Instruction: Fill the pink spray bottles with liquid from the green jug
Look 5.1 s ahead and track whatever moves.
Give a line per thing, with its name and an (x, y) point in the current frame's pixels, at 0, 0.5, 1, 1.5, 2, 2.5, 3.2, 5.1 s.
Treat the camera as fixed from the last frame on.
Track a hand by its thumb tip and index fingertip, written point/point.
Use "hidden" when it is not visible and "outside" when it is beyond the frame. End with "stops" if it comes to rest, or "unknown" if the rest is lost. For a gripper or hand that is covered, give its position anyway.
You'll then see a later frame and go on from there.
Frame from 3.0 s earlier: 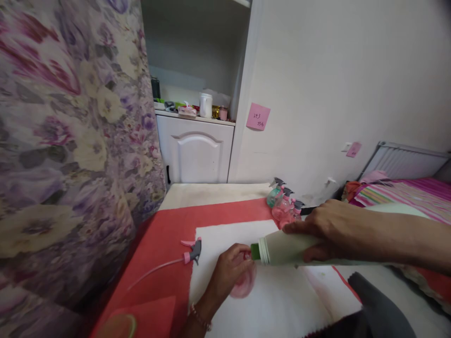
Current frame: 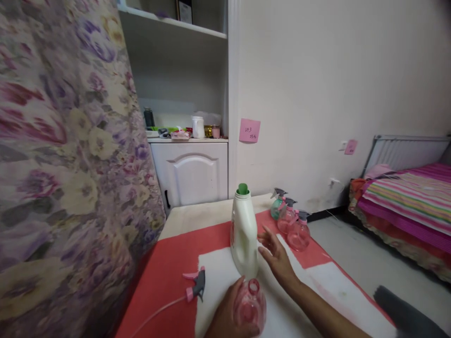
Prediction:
round pink spray bottle: (250, 306) (255, 303) (256, 307) (273, 315) (277, 316) (276, 318) (279, 320) (292, 317)
grey and pink spray head with tube: (197, 284) (197, 284) (197, 284) (197, 284) (197, 284) (197, 284) (197, 284) (268, 244)
left hand: (257, 332)/(249, 277) (274, 333)/(259, 273) (264, 333)/(253, 282) outside/(255, 281) outside/(234, 306) outside/(221, 328) outside (303, 261)/(286, 256)

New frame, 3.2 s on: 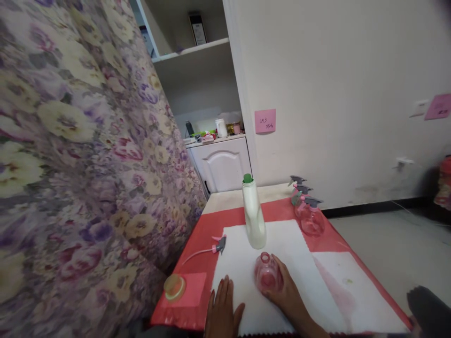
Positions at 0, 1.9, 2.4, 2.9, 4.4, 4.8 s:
round pink spray bottle: (267, 274) (279, 276) (279, 276) (279, 276) hidden (281, 279)
grey and pink spray head with tube: (219, 245) (229, 216) (248, 228) (250, 237) (274, 250) (277, 249)
left hand: (237, 303)/(233, 282) (242, 228)/(239, 225) (265, 234)/(256, 233) (270, 243)/(258, 238) (284, 263)/(280, 256) (282, 261)/(283, 252)
right hand: (267, 284)/(273, 257) (282, 292)/(285, 258) unknown

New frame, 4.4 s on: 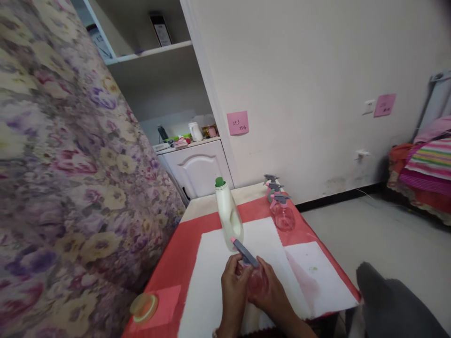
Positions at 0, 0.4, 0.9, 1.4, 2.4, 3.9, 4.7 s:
left hand: (251, 266)/(249, 260) (249, 265)/(251, 255) (248, 266)/(252, 255) (250, 274)/(250, 257) (248, 251)/(247, 259) stops

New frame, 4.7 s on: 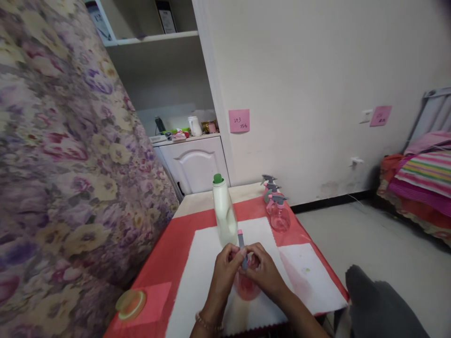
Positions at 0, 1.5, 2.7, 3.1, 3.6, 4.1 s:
left hand: (245, 249)/(241, 258) (246, 251)/(241, 260) (235, 272)/(240, 280) (233, 285)/(236, 280) (231, 288)/(233, 278) (223, 286)/(220, 271)
right hand: (242, 266)/(242, 257) (243, 264)/(245, 260) (259, 285)/(257, 263) (266, 278)/(262, 267) (267, 273)/(263, 264) (249, 291)/(256, 257)

